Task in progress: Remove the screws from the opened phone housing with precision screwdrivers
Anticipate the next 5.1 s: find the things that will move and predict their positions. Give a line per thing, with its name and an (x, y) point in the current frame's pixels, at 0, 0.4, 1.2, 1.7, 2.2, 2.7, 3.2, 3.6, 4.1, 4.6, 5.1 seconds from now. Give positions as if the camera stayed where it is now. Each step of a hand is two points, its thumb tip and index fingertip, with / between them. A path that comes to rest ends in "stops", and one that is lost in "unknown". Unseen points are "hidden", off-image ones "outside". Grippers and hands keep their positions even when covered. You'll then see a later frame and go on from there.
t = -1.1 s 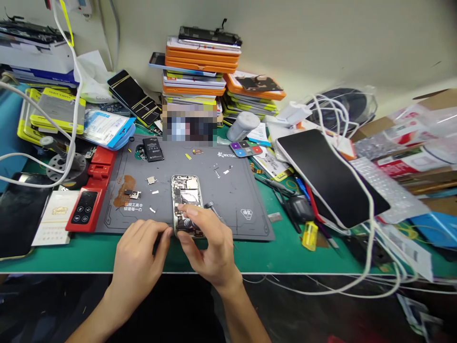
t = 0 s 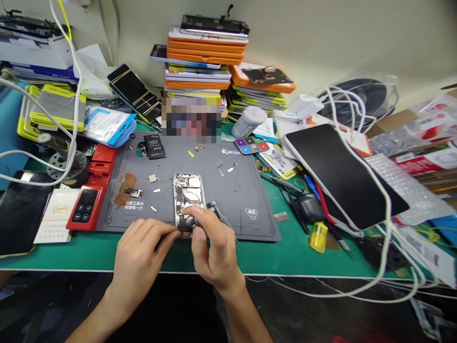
dark precision screwdriver with patterned cap: (191, 221) (194, 220) (206, 224) (211, 223) (209, 221) (212, 222) (202, 228) (203, 227) (203, 224) (220, 221) (216, 226)
right hand: (191, 230)/(193, 207) (194, 229)/(206, 205) (195, 233)/(222, 209) (203, 228)/(224, 213) (202, 228)/(223, 210) (203, 228)/(221, 211) (195, 229)/(206, 217) (197, 230)/(206, 214) (197, 232)/(214, 209) (205, 228)/(234, 207) (206, 234)/(235, 215)

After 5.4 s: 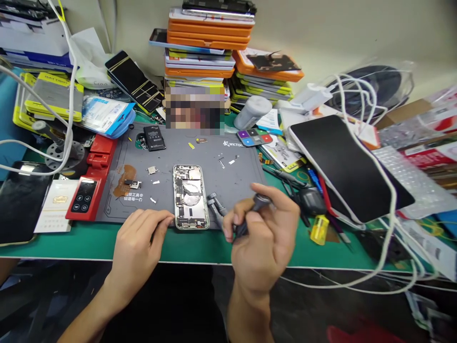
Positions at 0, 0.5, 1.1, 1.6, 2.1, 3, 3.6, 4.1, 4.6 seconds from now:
dark precision screwdriver with patterned cap: (249, 217) (194, 226) (194, 220) (201, 235) (245, 229) (271, 217) (269, 216) (268, 215) (233, 223)
gray precision screwdriver: (216, 212) (216, 212) (216, 212) (216, 212) (216, 212) (216, 212) (216, 212) (216, 212) (225, 209)
gray precision screwdriver with silver cap: (221, 208) (221, 208) (221, 208) (221, 208) (221, 208) (221, 208) (221, 208) (221, 208) (231, 209)
small black phone component: hidden hidden hidden (178, 226) (156, 201) (133, 166) stops
left hand: (167, 221)/(172, 220) (167, 220)/(170, 219) (169, 220)/(172, 220) (174, 228)/(177, 229) (149, 198)/(149, 199) (133, 161)/(133, 166) (129, 159)/(134, 161) (173, 223)/(166, 217) (178, 229)/(168, 223)
right hand: (243, 213)/(246, 190) (187, 219)/(183, 221) (189, 222)/(185, 210) (190, 228)/(186, 225) (221, 218)/(218, 208) (257, 205)/(249, 199) (253, 205)/(247, 198) (245, 207)/(253, 189) (226, 216)/(233, 208)

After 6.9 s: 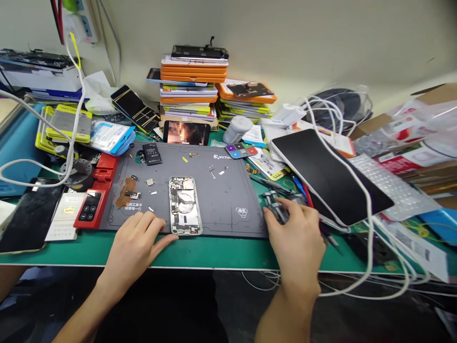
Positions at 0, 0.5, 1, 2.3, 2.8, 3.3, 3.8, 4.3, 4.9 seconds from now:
dark precision screwdriver with patterned cap: (277, 211) (275, 202) hidden (210, 195) (207, 199) stops
gray precision screwdriver: (271, 206) (272, 199) hidden (214, 197) (214, 203) stops
gray precision screwdriver with silver cap: (279, 203) (279, 198) hidden (219, 196) (244, 189) (251, 194) (240, 204) (250, 197) (245, 197)
left hand: (173, 234)/(161, 232) (176, 233)/(170, 221) (185, 232)/(181, 220) (185, 230)/(179, 217) (183, 231)/(179, 222) (163, 224)/(166, 222) (133, 177)/(134, 174) (136, 178)/(137, 176) (132, 179)/(135, 176)

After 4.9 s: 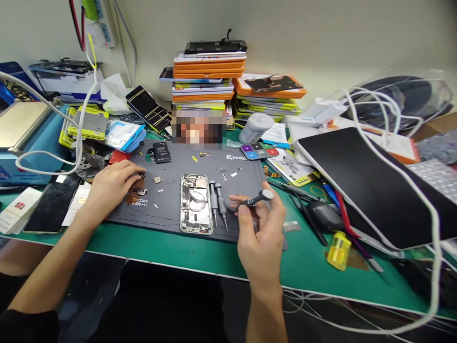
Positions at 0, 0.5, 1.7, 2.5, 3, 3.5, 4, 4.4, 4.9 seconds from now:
small black phone component: (142, 175) (144, 177) (174, 215) (175, 220) (177, 220) (173, 220) stops
left hand: (139, 174)/(143, 172) (143, 176)/(145, 176) (172, 217)/(173, 212) (172, 218)/(173, 217) (173, 219)/(176, 217) (168, 201)/(169, 199) (163, 201)/(169, 198) (167, 201)/(169, 200) (167, 200)/(169, 200)

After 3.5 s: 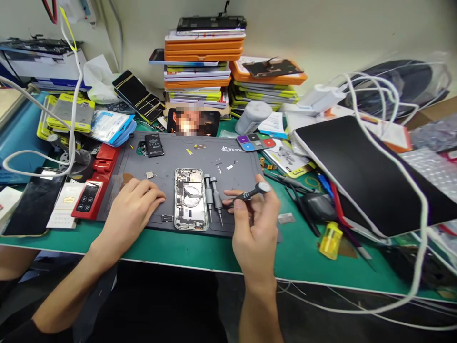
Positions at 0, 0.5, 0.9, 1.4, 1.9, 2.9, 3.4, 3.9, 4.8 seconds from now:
gray precision screwdriver with silver cap: (252, 192) (252, 193) (252, 192) (252, 192) (252, 192) (262, 201) (194, 241) stops
small black phone component: (166, 218) (166, 218) (166, 218) (166, 218) (170, 220) (179, 221) stops
left hand: (161, 197)/(161, 196) (155, 198)/(162, 195) (159, 198)/(162, 197) (160, 197)/(161, 196) (168, 223)/(170, 214) (172, 231)/(182, 220) (170, 234)/(179, 224) stops
right hand: (237, 202)/(253, 177) (237, 202)/(255, 175) (236, 202)/(254, 176) (236, 202)/(255, 176) (236, 201)/(254, 176) (244, 209)/(248, 185) (193, 221)/(182, 213) (193, 221)/(183, 215) (194, 222)/(184, 216)

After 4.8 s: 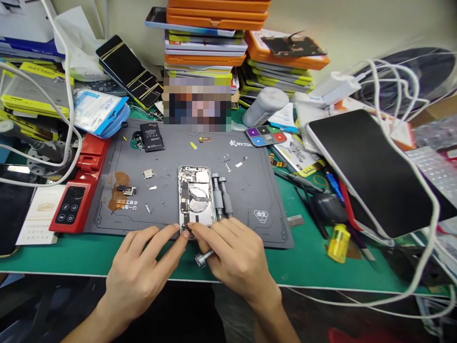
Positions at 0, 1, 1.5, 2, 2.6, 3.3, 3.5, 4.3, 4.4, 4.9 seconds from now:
gray precision screwdriver with silver cap: (205, 257) (206, 255) (205, 257) (205, 256) (201, 259) (202, 258) (211, 247) (202, 217) (201, 216) (199, 214)
right hand: (201, 232)/(190, 225) (208, 229)/(192, 225) (206, 231)/(191, 225) (205, 229)/(190, 225) (202, 234)/(189, 225) (205, 233)/(189, 227) (204, 225)/(195, 218) (201, 218)/(192, 216) (199, 218)/(192, 216) (196, 215)/(193, 217)

